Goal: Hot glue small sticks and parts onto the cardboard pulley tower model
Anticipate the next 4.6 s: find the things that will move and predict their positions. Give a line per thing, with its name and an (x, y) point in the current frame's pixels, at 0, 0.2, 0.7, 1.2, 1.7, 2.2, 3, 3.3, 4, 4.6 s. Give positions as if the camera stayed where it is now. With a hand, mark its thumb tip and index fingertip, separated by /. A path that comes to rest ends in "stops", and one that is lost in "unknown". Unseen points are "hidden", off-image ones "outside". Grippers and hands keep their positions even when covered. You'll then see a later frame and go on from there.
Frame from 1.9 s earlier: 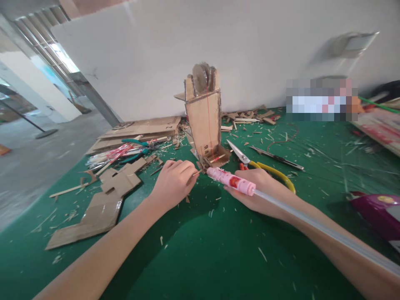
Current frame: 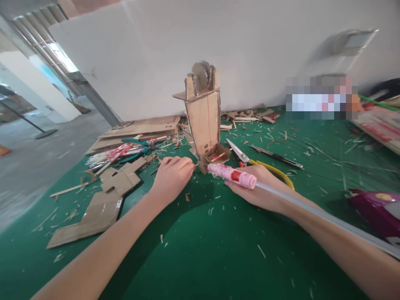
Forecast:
small thin wooden stick: (196, 165) (196, 164) (197, 167) (198, 170) (197, 171) (199, 172) (202, 172) (202, 171) (201, 172) (198, 171)
left hand: (193, 169)/(192, 170) (193, 169)/(192, 170) (194, 171)/(192, 173) (196, 174)/(193, 176) (197, 175)/(191, 175) (197, 174)/(192, 178) (199, 175)/(194, 180) (199, 174)/(195, 179) (199, 175)/(195, 178) (196, 173)/(192, 177)

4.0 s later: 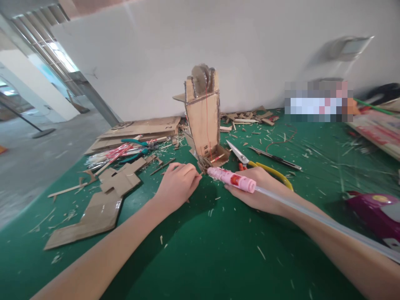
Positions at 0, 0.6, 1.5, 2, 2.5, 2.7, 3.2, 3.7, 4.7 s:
left hand: (199, 176)/(195, 179) (196, 174)/(192, 178) (196, 175)/(193, 179) (192, 173)/(191, 175) (191, 172)/(190, 175) (193, 173)/(191, 176) (199, 175)/(193, 180) stops
right hand: (232, 187)/(248, 192) (229, 183)/(243, 191) (232, 187)/(247, 193) (227, 184)/(240, 191) (228, 186)/(244, 191) (229, 186)/(245, 192) (232, 187)/(247, 192) stops

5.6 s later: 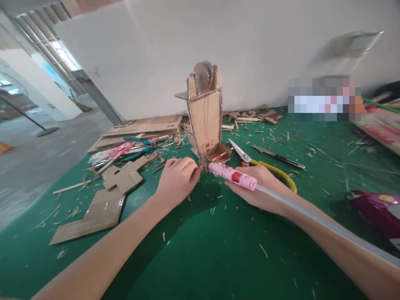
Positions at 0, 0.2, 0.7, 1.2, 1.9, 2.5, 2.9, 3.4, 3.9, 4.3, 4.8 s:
left hand: (200, 168)/(196, 172) (200, 169)/(196, 172) (197, 166)/(193, 170) (199, 168)/(194, 172) (197, 166)/(193, 164) stops

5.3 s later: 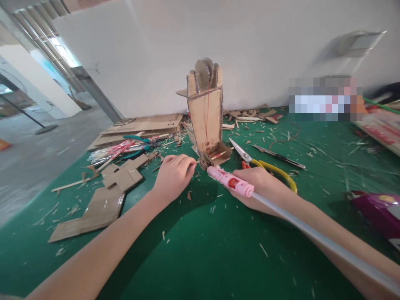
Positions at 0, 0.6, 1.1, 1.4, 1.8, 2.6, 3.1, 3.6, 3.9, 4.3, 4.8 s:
cardboard pulley tower model: (206, 116) (206, 116) (206, 116) (207, 116) (207, 117) (207, 116) (206, 120) stops

